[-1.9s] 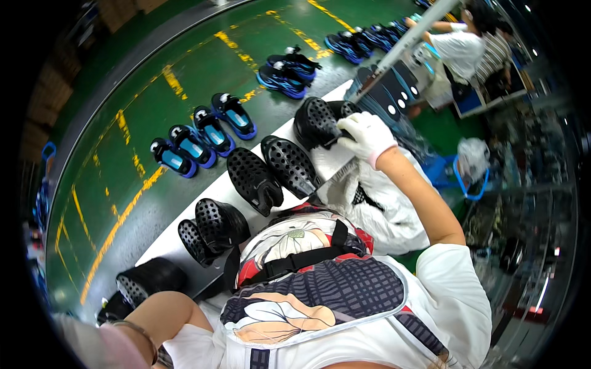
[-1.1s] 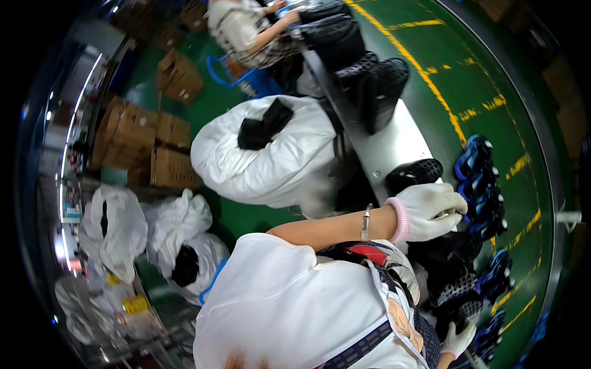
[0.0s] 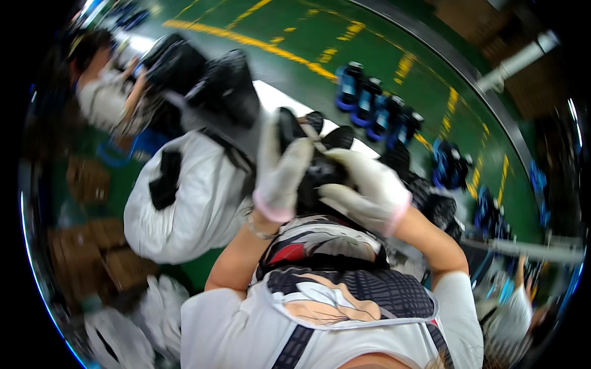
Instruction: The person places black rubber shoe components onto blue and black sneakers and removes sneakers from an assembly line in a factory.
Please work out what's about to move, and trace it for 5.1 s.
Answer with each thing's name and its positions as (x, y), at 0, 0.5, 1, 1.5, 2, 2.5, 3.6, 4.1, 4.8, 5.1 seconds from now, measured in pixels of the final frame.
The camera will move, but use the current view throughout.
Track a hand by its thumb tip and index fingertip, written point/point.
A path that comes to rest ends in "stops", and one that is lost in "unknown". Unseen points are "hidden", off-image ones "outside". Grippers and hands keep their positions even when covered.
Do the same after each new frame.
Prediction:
black perforated shoe insert: (305, 152) (367, 115) (359, 91) (353, 84) hidden hidden hidden hidden hidden (333, 87)
black and blue sneaker: (349, 87) (349, 87) (352, 77) (348, 84) (346, 84) (347, 79) (321, 72) (321, 72) (334, 75) (334, 74)
left hand: (304, 142)/(301, 120) (366, 92)/(370, 96) (345, 107)/(349, 96) (346, 109)/(344, 108) (344, 114)/(343, 115) (351, 102)/(348, 99) (311, 87)/(314, 78) (310, 94)/(308, 81) (337, 108)/(332, 104) (334, 110)/(332, 101)
right hand: (326, 193)/(333, 156) (376, 146)/(386, 146) (365, 93)/(374, 101) (350, 87)/(355, 91) (348, 85)/(349, 88) (352, 78)/(359, 79) (453, 273)/(454, 271) (464, 230)/(467, 226) (341, 87)/(343, 83) (337, 83)/(338, 82)

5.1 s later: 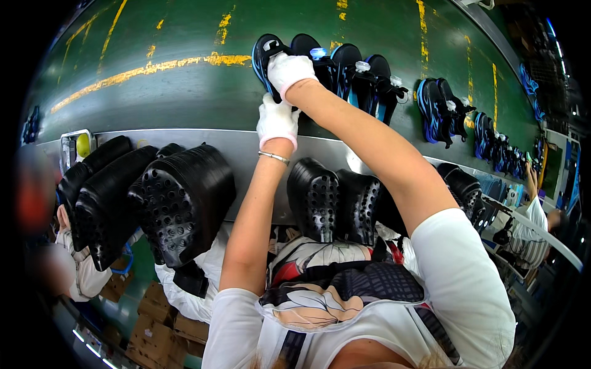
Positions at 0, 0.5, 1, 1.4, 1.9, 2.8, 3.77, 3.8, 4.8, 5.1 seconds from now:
black perforated shoe insert: (275, 78) (293, 73) (478, 209) (458, 197) (471, 215) (482, 202) (476, 208) (476, 208) hidden hidden
black and blue sneaker: (269, 65) (258, 57) (258, 63) (257, 67) (257, 67) (257, 67) (257, 67) (257, 67) (257, 67) (242, 52)
black and blue sneaker: (309, 52) (309, 52) (309, 52) (309, 52) (309, 52) (309, 52) (309, 52) (309, 52) (309, 52) (280, 54)
left hand: (294, 113)/(283, 99) (274, 111)/(277, 101) (268, 96)/(260, 80) (269, 124)/(259, 107) (465, 188)/(478, 165) (468, 189)/(457, 170) (523, 176)/(522, 139) (535, 176)/(535, 134) (295, 173)/(286, 155) (300, 96)/(286, 71)
right hand: (279, 74)/(279, 68) (333, 86)/(326, 79) (488, 230)/(491, 218) (458, 221)/(468, 202) (466, 232)/(479, 222) (471, 213)/(481, 196) (469, 233)/(489, 227) (471, 235)/(491, 229) (336, 239)/(342, 228) (339, 242)/(349, 227)

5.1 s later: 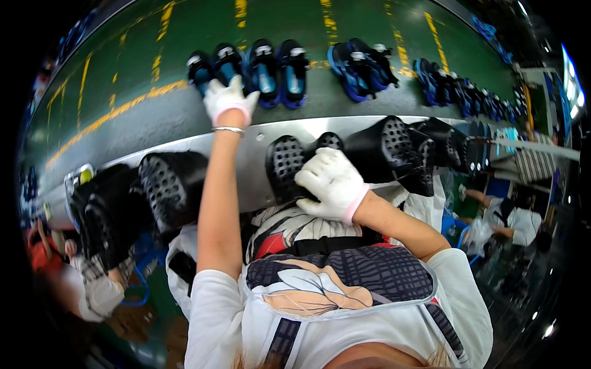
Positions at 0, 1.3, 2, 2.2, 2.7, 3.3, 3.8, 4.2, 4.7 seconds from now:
black perforated shoe insert: (288, 164) (317, 104) (258, 87) (244, 70) (237, 73) hidden hidden hidden hidden
black and blue sneaker: (201, 74) (284, 61) (229, 65) (227, 64) (225, 67) (219, 65) (205, 81) (195, 88) (195, 88)
black and blue sneaker: (229, 66) (253, 57) stops
left hand: (251, 93)/(236, 77) (292, 69)/(326, 70) (254, 98)/(248, 89) (260, 100)/(252, 86) (259, 92)/(254, 94) (256, 91)/(247, 89) (219, 96)/(211, 86) (246, 138)/(236, 127) (260, 161)/(250, 148)
right hand: (303, 200)/(308, 183) (368, 134)/(363, 112) (273, 89)/(289, 84) (262, 72)/(270, 64) (236, 80)/(244, 75) (221, 72)/(238, 67) (350, 141)/(359, 130) (348, 188)/(354, 173) (337, 196)/(341, 175)

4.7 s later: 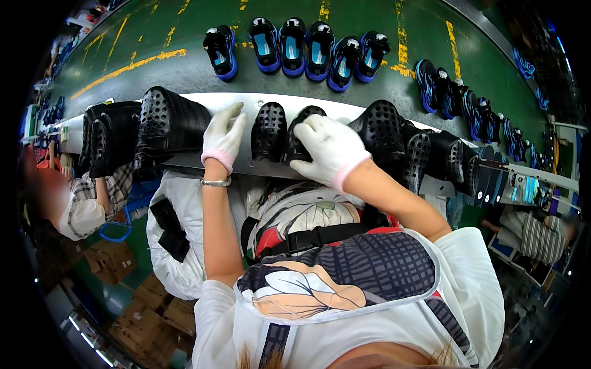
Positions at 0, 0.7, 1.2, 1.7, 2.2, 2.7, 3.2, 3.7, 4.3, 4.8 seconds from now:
black perforated shoe insert: (305, 131) (248, 69) (267, 50) (260, 40) hidden hidden hidden hidden hidden hidden
black perforated shoe insert: hidden hidden hidden hidden hidden (269, 123) (280, 128) (276, 135) (265, 128) (236, 86)
black and blue sneaker: (264, 44) (264, 44) (259, 37) (264, 39) (259, 41) (247, 53) (226, 53) stops
left hand: (242, 115)/(239, 105) (239, 65)/(251, 53) (269, 68)/(260, 55) (271, 63)/(268, 64) (270, 68)/(269, 67) (256, 69)/(250, 60) (248, 118)/(244, 107) (253, 133)/(249, 126) (236, 100)/(256, 99) (211, 75)/(212, 74)
right hand: (299, 160)/(307, 140) (272, 91)/(290, 73) (272, 56)/(294, 60) (256, 47)/(268, 48) (261, 44)/(262, 43) (272, 81)/(283, 81) (279, 160)/(287, 145) (281, 165)/(284, 149) (273, 150)/(266, 121) (250, 100)/(256, 91)

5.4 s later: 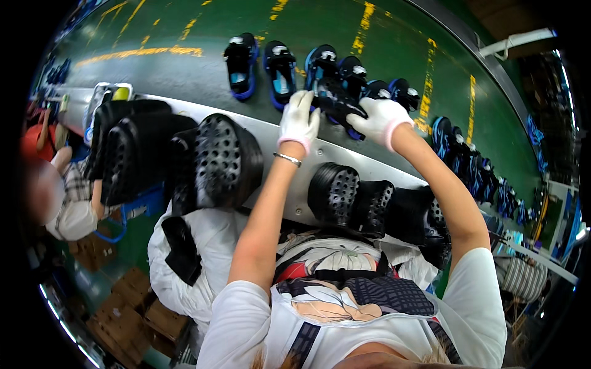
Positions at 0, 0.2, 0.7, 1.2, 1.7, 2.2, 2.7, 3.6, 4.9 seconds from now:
black perforated shoe insert: (338, 104) (334, 97) (320, 81) hidden hidden hidden hidden hidden hidden
black perforated shoe insert: hidden hidden hidden hidden hidden (386, 208) (383, 211) (382, 177) (331, 84)
black and blue sneaker: (321, 69) (320, 72) (312, 72) (310, 73) (308, 71) (306, 69) (282, 79) stops
black and blue sneaker: (352, 77) (352, 77) (352, 77) (352, 77) (352, 77) (352, 77) (352, 77) (352, 77) (322, 74)
left hand: (316, 110)/(310, 93) (320, 113)/(316, 103) (330, 110)/(325, 105) (326, 114)/(322, 114) (322, 105)/(316, 104) (319, 86)/(309, 87) (307, 143)/(298, 130) (379, 159)/(398, 153) (343, 116)/(338, 108)
right hand: (352, 118)/(368, 119) (346, 109)/(361, 109) (322, 88)/(331, 87) (322, 87)/(320, 85) (318, 84)/(327, 84) (396, 210)/(405, 201) (372, 238)/(384, 215) (399, 223)/(411, 191) (335, 93)/(343, 92)

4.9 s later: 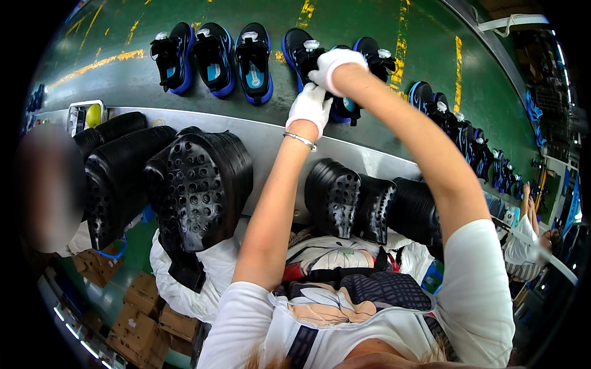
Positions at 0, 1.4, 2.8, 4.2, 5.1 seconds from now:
black perforated shoe insert: (342, 203) (329, 178) (318, 163) (334, 75) hidden
black and blue sneaker: (301, 55) (258, 54) stops
black and blue sneaker: (344, 103) (344, 103) (344, 103) (306, 60) (293, 61)
left hand: (329, 99)/(323, 91) (289, 124)/(284, 109) (312, 173)/(338, 169) (330, 102)/(326, 100) (316, 95)/(313, 96)
right hand: (318, 77)/(327, 74) (346, 226)/(354, 205) (354, 236)/(351, 205) (343, 72)/(357, 69) (306, 79)/(317, 77)

